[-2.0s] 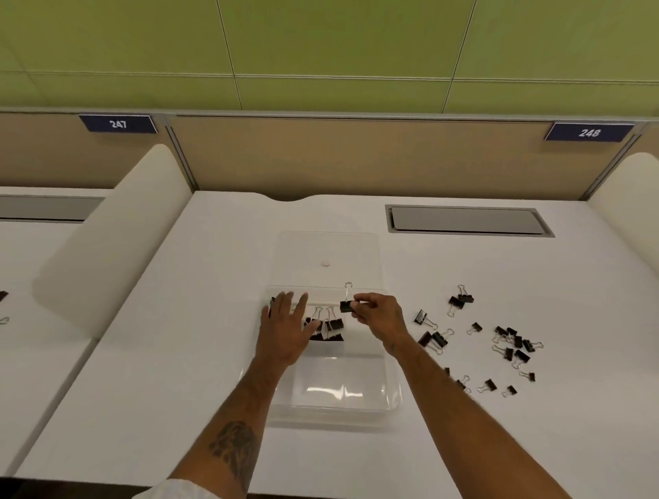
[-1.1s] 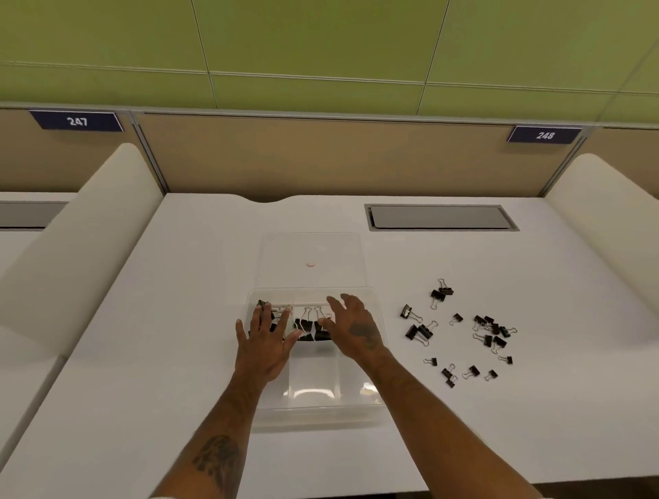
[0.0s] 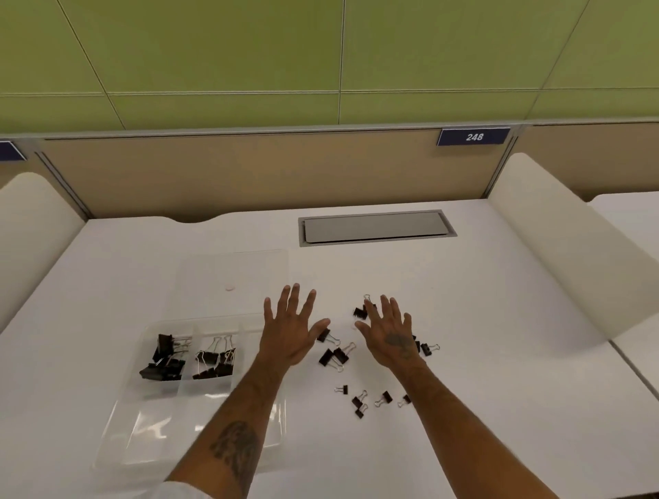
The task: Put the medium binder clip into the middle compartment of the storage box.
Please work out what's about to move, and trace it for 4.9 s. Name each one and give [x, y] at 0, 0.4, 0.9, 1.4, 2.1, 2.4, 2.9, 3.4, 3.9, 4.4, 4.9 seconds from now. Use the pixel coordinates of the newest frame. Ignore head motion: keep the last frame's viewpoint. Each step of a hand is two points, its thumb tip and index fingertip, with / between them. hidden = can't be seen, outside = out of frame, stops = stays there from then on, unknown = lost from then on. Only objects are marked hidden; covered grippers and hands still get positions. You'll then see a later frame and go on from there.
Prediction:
black binder clip: [359, 314] [359, 314] [362, 317] [363, 322] [294, 305] [255, 331] [262, 356] stops
black binder clip: [368, 306] [368, 306] [373, 306] [388, 312] [345, 308] [304, 333] [279, 352] [266, 352] stops
black binder clip: [341, 355] [341, 355] [341, 355] [341, 355] [341, 355] [341, 355] [341, 355] [341, 355] [341, 355] [347, 351] [370, 337]
left hand: [325, 319]/[310, 289] [357, 321]/[346, 292] [366, 321]/[355, 306] [361, 320]/[361, 315] [295, 309]/[295, 307] [243, 338]/[248, 331] [235, 351]/[241, 339] [248, 342]/[234, 319] [299, 328]/[294, 314] [314, 340]/[326, 314] [317, 340]/[322, 334]
right hand: [359, 319]/[370, 299] [386, 323]/[377, 310] [379, 316]/[365, 305] [383, 314]/[386, 309] [340, 314]/[340, 308] [303, 335]/[299, 336] [273, 350]/[277, 343] [287, 345]/[289, 326] [358, 354]/[341, 338] [349, 354]/[345, 339] [376, 343]/[367, 330]

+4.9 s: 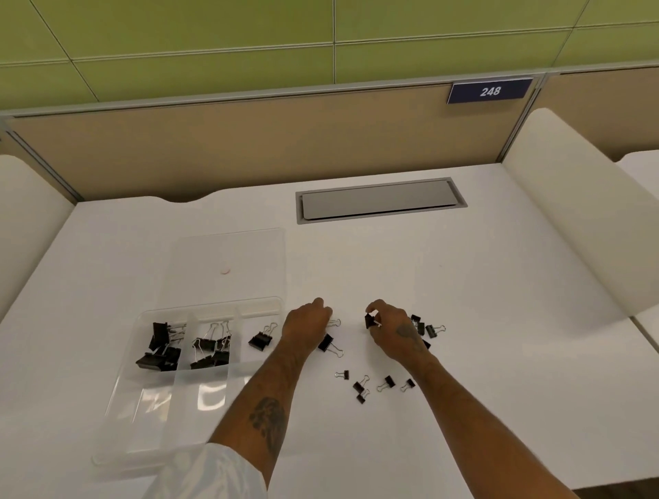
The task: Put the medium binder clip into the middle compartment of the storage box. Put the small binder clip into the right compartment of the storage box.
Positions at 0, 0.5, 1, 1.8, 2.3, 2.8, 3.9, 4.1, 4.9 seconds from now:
black binder clip: [328, 323] [293, 303] [235, 330] [251, 349] [251, 349] [251, 349] hidden hidden hidden
black binder clip: [371, 320] [328, 310] [254, 323] [263, 336] [263, 336] hidden hidden hidden hidden
black binder clip: [325, 343] [325, 343] [325, 343] [325, 343] [328, 343] [261, 323] hidden hidden hidden
left hand: [316, 324]/[321, 317] [300, 314]/[294, 305] [227, 328]/[222, 315] [231, 351]/[219, 319] [229, 347]/[221, 329] [225, 350]/[220, 326] [293, 330]/[279, 294] [331, 325]/[313, 290] [408, 355]/[413, 328]
right hand: [378, 327]/[368, 313] [330, 311]/[328, 306] [257, 325]/[253, 321] [330, 348]/[321, 332] [324, 346]/[327, 340] [247, 330]/[255, 319] [331, 347]/[350, 315] [384, 341]/[395, 332] [430, 346]/[428, 342]

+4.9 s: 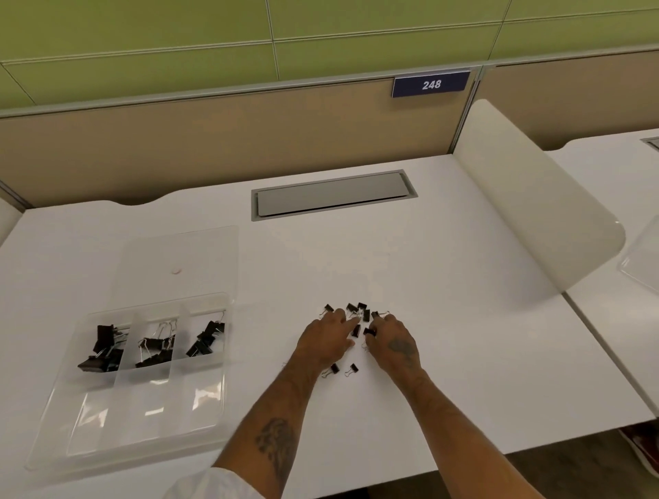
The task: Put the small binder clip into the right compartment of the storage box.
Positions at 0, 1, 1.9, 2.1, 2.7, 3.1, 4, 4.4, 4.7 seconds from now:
small black binder clip: [356, 330] [311, 307] [76, 380] [78, 399] [88, 422] stops
small black binder clip: [371, 331] [359, 305] [117, 365] [109, 378] [103, 404] stops
left hand: [351, 341]/[356, 315] [316, 311]/[318, 300] [67, 395]/[66, 382] [57, 416]/[60, 396] [48, 417]/[43, 385] [59, 412]/[49, 376] [280, 319]/[272, 279] [341, 314]/[335, 281] [348, 317]/[352, 292]
right hand: [372, 331]/[373, 327] [360, 310]/[357, 305] [82, 387]/[84, 389] [73, 399]/[79, 405] [62, 413]/[75, 392] [46, 431]/[81, 368] [300, 332]/[318, 301] [364, 338]/[373, 317] [370, 337]/[377, 323]

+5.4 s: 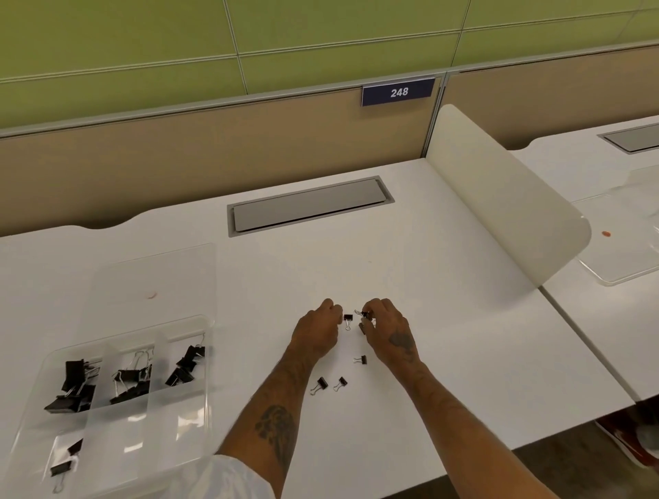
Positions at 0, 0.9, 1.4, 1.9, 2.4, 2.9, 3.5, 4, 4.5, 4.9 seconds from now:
small black binder clip: [339, 316] [126, 362] outside [23, 455] [41, 465] [59, 476] [59, 476] [59, 476] [59, 476] hidden
small black binder clip: [367, 315] [183, 352] [74, 421] [76, 462] [76, 462] [76, 462] [76, 462] [76, 462] [76, 462] hidden
small black binder clip: [362, 327] [362, 327] [362, 327] [362, 327] [362, 327] [362, 327] [364, 328] [365, 329] [335, 329] [231, 337]
left hand: [332, 324]/[336, 320] [134, 370]/[135, 363] outside [10, 475]/[10, 469] [57, 435]/[35, 397] [193, 385]/[184, 339] [227, 378]/[212, 340] [232, 376]/[213, 341] [231, 377]/[213, 341] [114, 417]/[97, 378]
right hand: [368, 320]/[366, 315] [165, 364]/[165, 358] [32, 456]/[31, 462] [39, 444]/[53, 417] [50, 445]/[89, 387] [262, 361]/[286, 351] [357, 341]/[356, 314] [364, 340]/[368, 334] [328, 332]/[331, 330] [208, 344]/[215, 342]

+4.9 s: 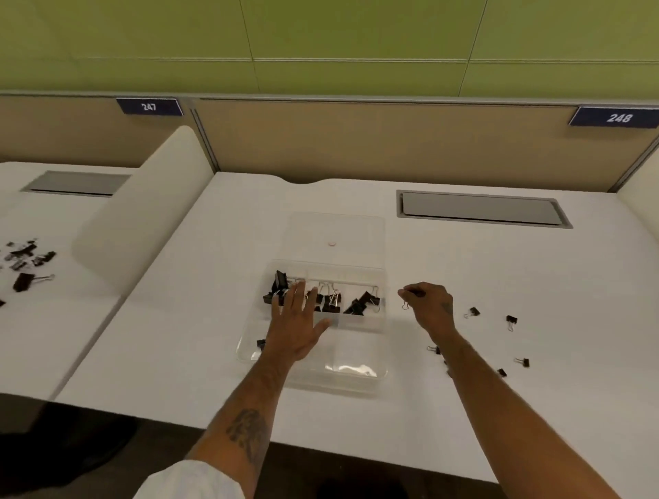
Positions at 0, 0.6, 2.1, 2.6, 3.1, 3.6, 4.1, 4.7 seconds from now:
small black binder clip: [415, 293] [283, 309] hidden hidden hidden hidden hidden hidden
small black binder clip: [478, 365] [478, 365] [478, 365] [478, 365] [478, 365] [478, 365] [447, 317] [317, 323]
small black binder clip: [512, 320] [512, 320] [512, 320] [512, 320] [512, 320] [508, 327] [489, 316] [359, 315]
left hand: [330, 317]/[312, 287] [266, 344]/[244, 312] [379, 326]/[363, 286] [460, 332]/[444, 295] [482, 372]/[471, 354] [479, 362]/[478, 358] [452, 319]/[455, 318] [319, 327]/[322, 333]
right hand: [400, 291]/[403, 292] [280, 312]/[278, 308] [417, 315]/[430, 298] [499, 325]/[505, 304] [511, 329]/[513, 310] [521, 332]/[516, 327] [495, 322]/[487, 322] [353, 321]/[351, 326]

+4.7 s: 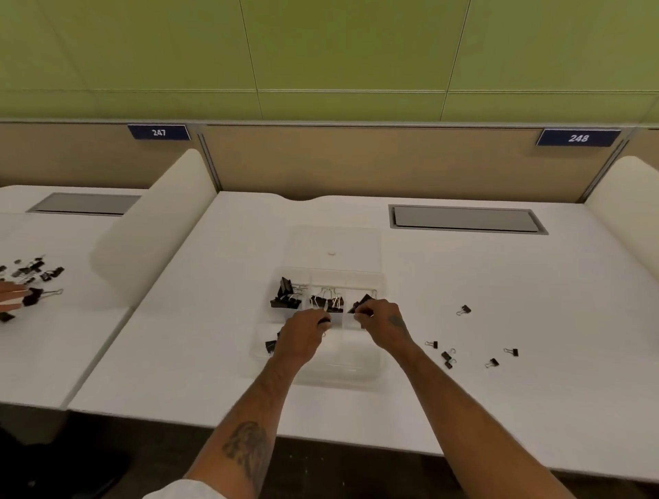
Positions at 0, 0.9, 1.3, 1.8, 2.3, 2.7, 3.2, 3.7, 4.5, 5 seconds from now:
small black binder clip: [324, 321] [324, 339] [324, 347] stops
small black binder clip: [362, 313] [326, 356] stops
small black binder clip: [446, 356] [446, 356] [446, 356] [446, 356] [446, 356] [446, 356] [443, 358] [446, 321] [312, 312] [312, 356]
small black binder clip: [465, 309] [465, 309] [465, 309] [465, 309] [465, 309] [471, 313] [478, 319] [477, 311] [357, 308] [331, 321]
left hand: [327, 322]/[331, 328] [302, 335]/[292, 312] [315, 330]/[304, 300] [400, 321]/[389, 286] [448, 330]/[435, 298] [430, 352]/[450, 331] [438, 355]/[448, 350] [447, 320]/[444, 326] [317, 314]/[321, 306] [298, 327]/[303, 317]
right hand: [359, 316]/[356, 321] [309, 338]/[322, 310] [328, 337]/[341, 303] [412, 329]/[424, 318] [471, 319]/[463, 300] [474, 331]/[468, 322] [491, 320]/[482, 321] [484, 312]/[473, 304] [357, 310]/[354, 310] [329, 326]/[325, 322]

